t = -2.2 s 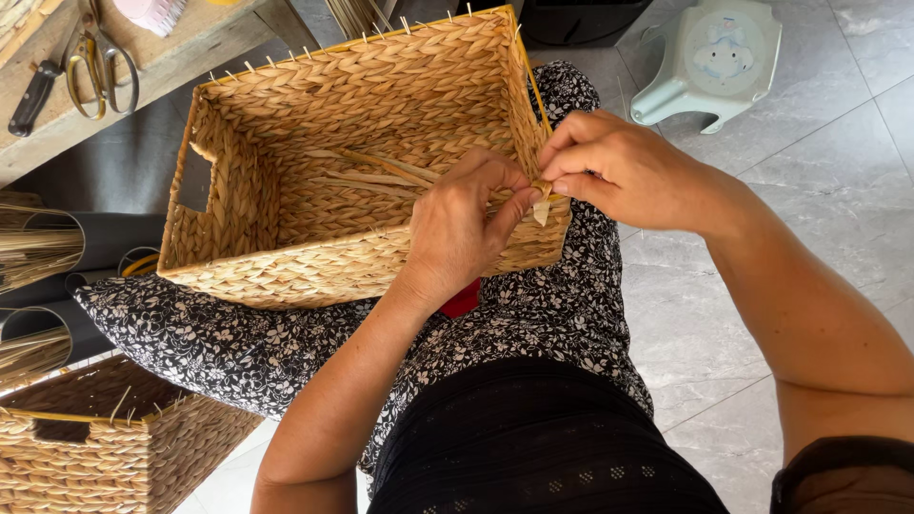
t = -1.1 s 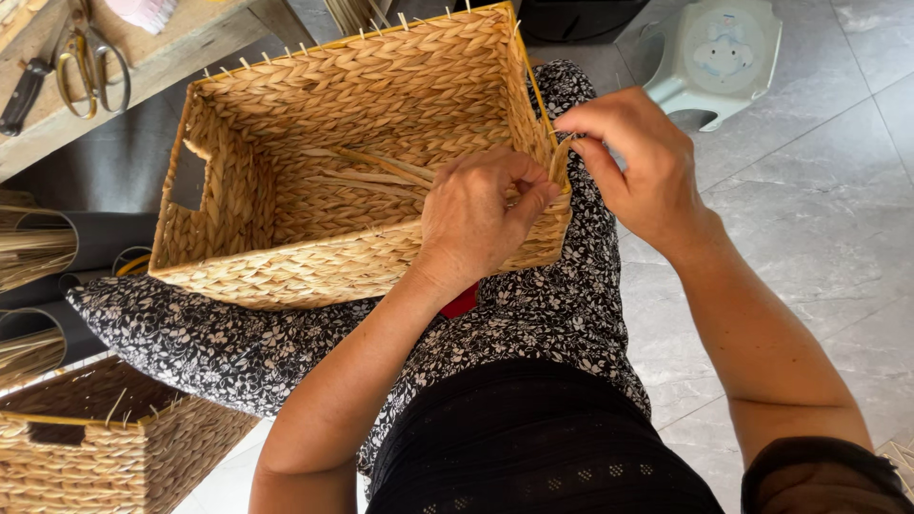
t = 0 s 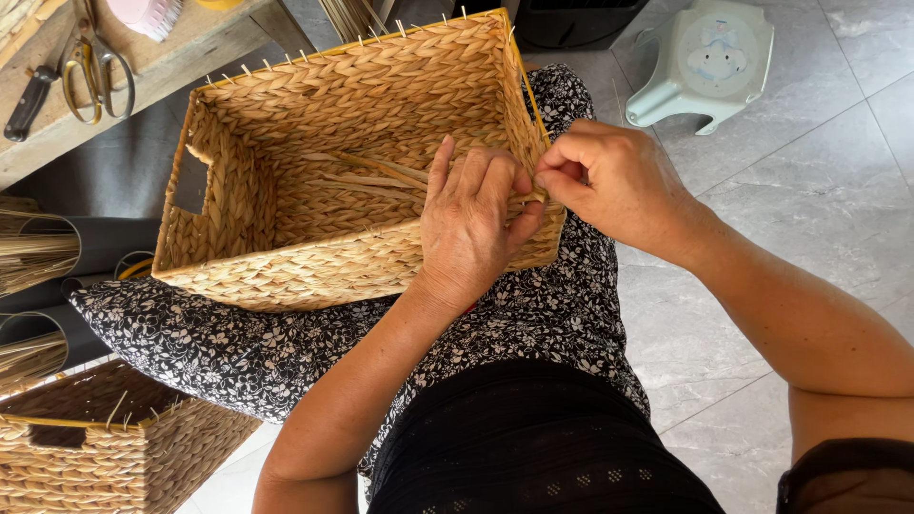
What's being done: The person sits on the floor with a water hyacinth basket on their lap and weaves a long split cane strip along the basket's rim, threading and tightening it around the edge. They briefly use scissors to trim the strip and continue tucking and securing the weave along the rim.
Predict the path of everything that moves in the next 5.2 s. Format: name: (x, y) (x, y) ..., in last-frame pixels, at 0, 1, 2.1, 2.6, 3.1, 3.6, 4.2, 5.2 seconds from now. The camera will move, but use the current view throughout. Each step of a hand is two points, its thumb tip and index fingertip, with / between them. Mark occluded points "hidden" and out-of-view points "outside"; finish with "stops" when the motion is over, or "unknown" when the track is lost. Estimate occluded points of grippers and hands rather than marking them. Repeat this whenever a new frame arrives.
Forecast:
large metal scissors: (93, 60) (93, 60) (93, 60) (93, 60) (93, 60) (93, 60) (59, 89) (611, 241)
short cane strip end: (540, 191) (550, 207) (559, 180) (565, 177) (567, 160) (564, 142) (575, 159) (574, 147)
left hand: (532, 204)/(517, 182) (543, 191)/(531, 193) (509, 219)/(493, 204) (409, 250)/(406, 219) (378, 215)/(383, 191) (20, 79)/(45, 102) outside (552, 357)/(543, 326)
right hand: (541, 174)/(554, 172) (547, 206)/(558, 192) (571, 171)/(576, 163) (566, 164)/(572, 156) (565, 142)/(567, 138) (554, 114)/(555, 115) (577, 139)/(577, 123) (557, 290)/(578, 223)

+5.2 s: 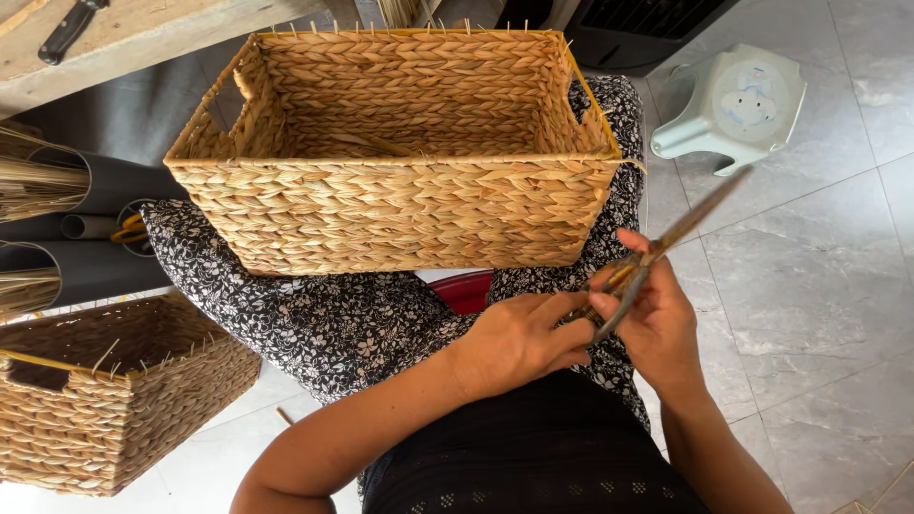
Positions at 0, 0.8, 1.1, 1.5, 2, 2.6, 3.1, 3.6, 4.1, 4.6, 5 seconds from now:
woven water hyacinth basket: (403, 154) (401, 149) (399, 150) (398, 150) (399, 151) (401, 146) (392, 147) (399, 150) (395, 149) (385, 154) (376, 160)
large metal scissors: (646, 260) (615, 217) (613, 213) (608, 205) (609, 206) (662, 210) (591, 220) (579, 216) (575, 229) (661, 131) (375, 39)
left hand: (584, 364)/(582, 332) (503, 171)/(515, 157) (517, 175)/(519, 157) (528, 177)/(533, 167) (524, 168)/(525, 162) (457, 243)/(460, 241) (475, 191)/(471, 184) (480, 194)/(480, 194) (461, 189)/(456, 190) (411, 277)/(395, 276) (207, 237)/(182, 231)
right hand: (594, 299)/(624, 236) (623, 242)/(635, 193) (625, 237)/(634, 188) (625, 237)/(629, 181) (621, 230)/(624, 182) (635, 242)/(670, 186) (611, 251)/(593, 203) (605, 238)/(580, 201) (595, 233)/(578, 207) (594, 186)/(637, 101) (369, 73)/(331, 12)

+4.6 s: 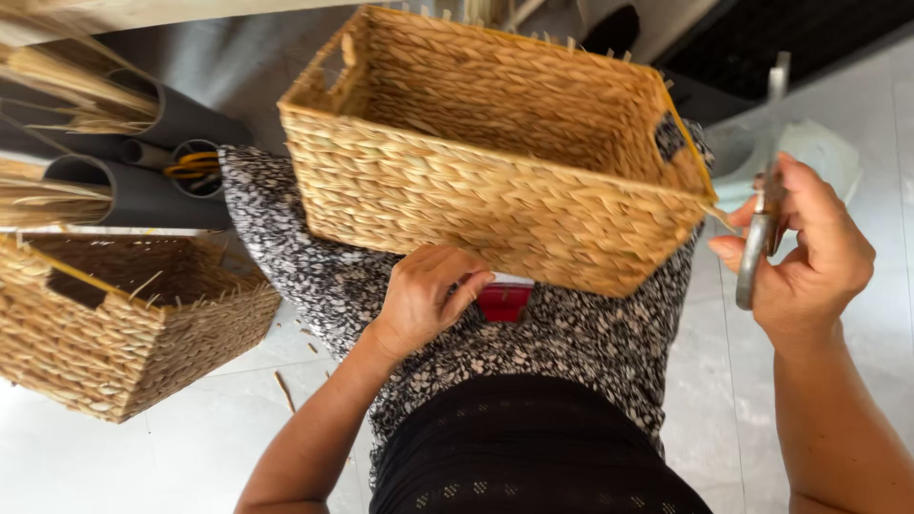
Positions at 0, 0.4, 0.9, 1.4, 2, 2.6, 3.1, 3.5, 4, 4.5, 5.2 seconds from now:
woven water hyacinth basket: (488, 154) (475, 157) (428, 149) (450, 140) (490, 138) (494, 140) (499, 144) (499, 144) (499, 144) (499, 131) (499, 132)
large metal scissors: (765, 193) (500, 43) outside outside outside stops
long split cane strip: hidden hidden hidden hidden (522, 159) (513, 84) (776, 175) (739, 306) (740, 389) (740, 214) (753, 224)
left hand: (489, 277)/(474, 273) (301, 195)/(279, 184) (295, 170)/(265, 157) (309, 175)/(290, 173) (312, 198)/(307, 207) (309, 178)/(304, 187) (423, 211)/(423, 210) (597, 270)/(600, 264) (710, 300)/(720, 265) (695, 200)/(704, 189) (712, 199)/(706, 192)
right hand: (701, 231)/(772, 162) (503, 75)/(485, 10) outside outside (480, 133)/(498, 124) (494, 74)/(486, 72) (891, 175)/(869, 175) (750, 314)/(717, 292) (684, 307)/(680, 296) (740, 219)/(746, 208) (722, 225)/(747, 203)

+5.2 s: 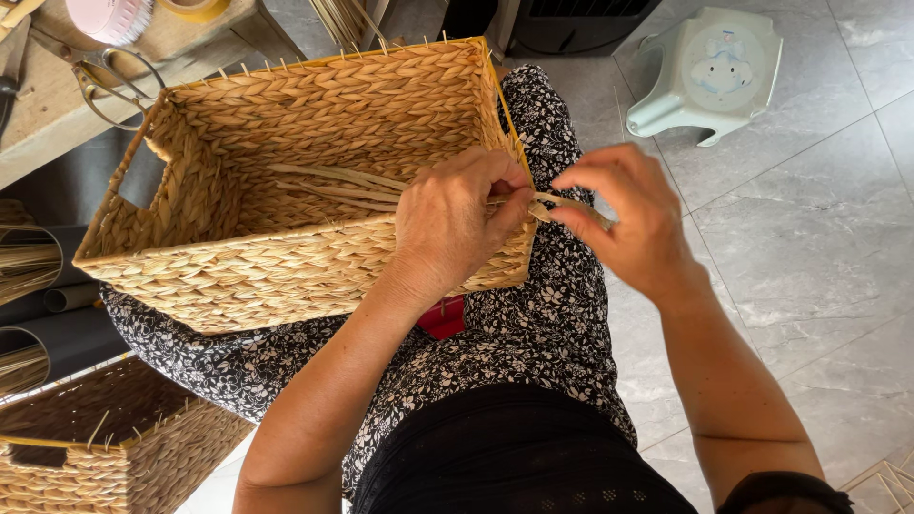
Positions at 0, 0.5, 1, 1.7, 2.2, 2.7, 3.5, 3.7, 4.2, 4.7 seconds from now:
long split cane strip: (574, 206) (594, 308) (658, 275) (557, 75) (565, 80) (529, 115) (514, 139) (511, 141) (503, 140) (716, 305)
short cane strip end: (540, 211) (538, 188) (545, 187) hidden hidden hidden hidden hidden hidden hidden
left hand: (524, 194)/(515, 189) (525, 198)/(513, 196) (529, 194)/(520, 194) (532, 195)/(513, 200) (533, 193)/(510, 201) (524, 227)/(510, 212) (531, 233)/(516, 202) (534, 213)/(515, 209) (530, 206)/(509, 207) (532, 205)/(511, 210)
right hand: (549, 215)/(559, 187) (546, 203)/(553, 179) (646, 240)/(621, 240) unknown

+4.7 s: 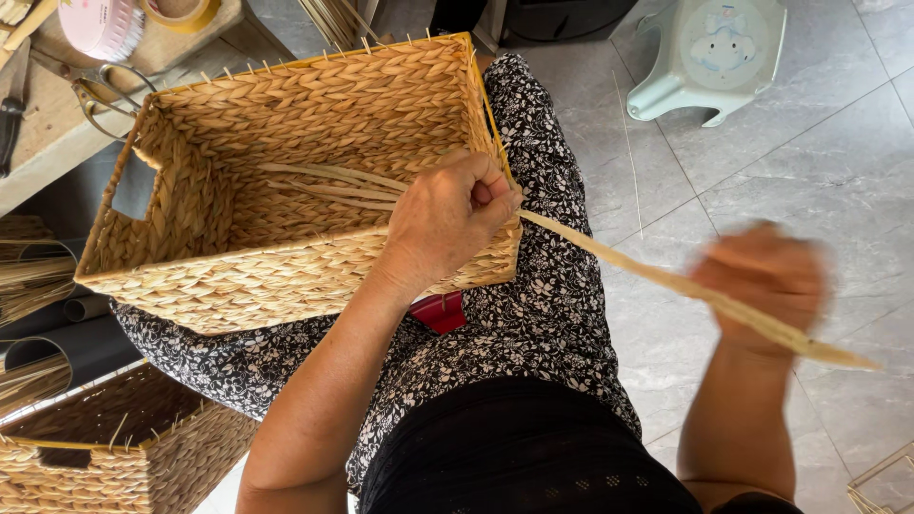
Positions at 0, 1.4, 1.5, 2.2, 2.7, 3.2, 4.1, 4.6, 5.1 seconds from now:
woven water hyacinth basket: (311, 186) (299, 204) (280, 219) (246, 400) (196, 425) (197, 416) (232, 385) (228, 389) (240, 383)
long split cane strip: (700, 291) (516, 81) (455, 65) (392, 422) (282, 386) (149, 308) (151, 362) (158, 362) (165, 364)
left hand: (514, 198)/(493, 205) (501, 227)/(477, 223) (485, 239)/(455, 246) (113, 450)/(164, 429) (198, 467)/(155, 453) (199, 458)/(160, 453) (247, 441)/(191, 443) (248, 442)/(171, 458) (249, 442)/(181, 462)
right hand: (734, 290)/(731, 266) (503, 3)/(464, 58) (421, 33)/(410, 90) (375, 371)/(373, 346) (327, 320)/(332, 233) (241, 225)/(147, 187) (59, 323)/(141, 346) (132, 342)/(164, 357) (173, 378)/(189, 376)

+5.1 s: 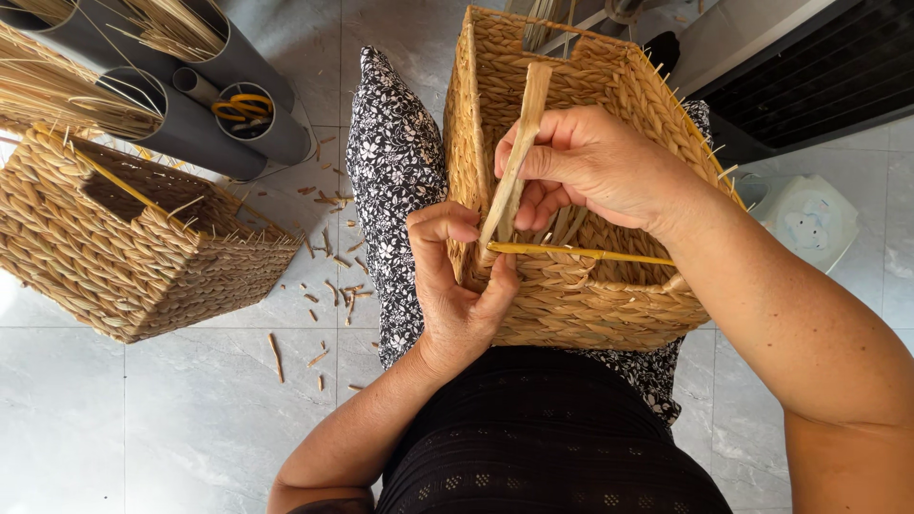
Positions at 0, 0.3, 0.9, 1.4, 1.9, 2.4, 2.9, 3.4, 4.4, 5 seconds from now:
woven water hyacinth basket: (578, 197) (578, 196) (590, 192) (595, 194) (603, 189) (607, 182) (610, 192) (607, 199) (602, 205) (597, 194)
long split cane strip: (520, 146) (534, 141) (577, 135) (564, 134) (529, 157) (543, 162) (499, 359) (509, 390) (547, 43) (609, 91)
left hand: (504, 256)/(468, 232) (509, 251)/(472, 240) (518, 256)/(498, 252) (505, 254)/(503, 253) (487, 243)/(486, 219) (497, 236)/(496, 222) (501, 239)/(496, 228) (506, 238)/(502, 219) (520, 231)/(508, 219) (525, 213)/(515, 212)
right hand: (515, 161)/(501, 171) (516, 192)/(504, 189) (511, 229)/(518, 217) (517, 219)/(512, 219) (545, 149)/(538, 128) (527, 278)/(511, 259) outside/(547, 507) (493, 358)/(489, 334) outside/(533, 25) outside/(615, 36)

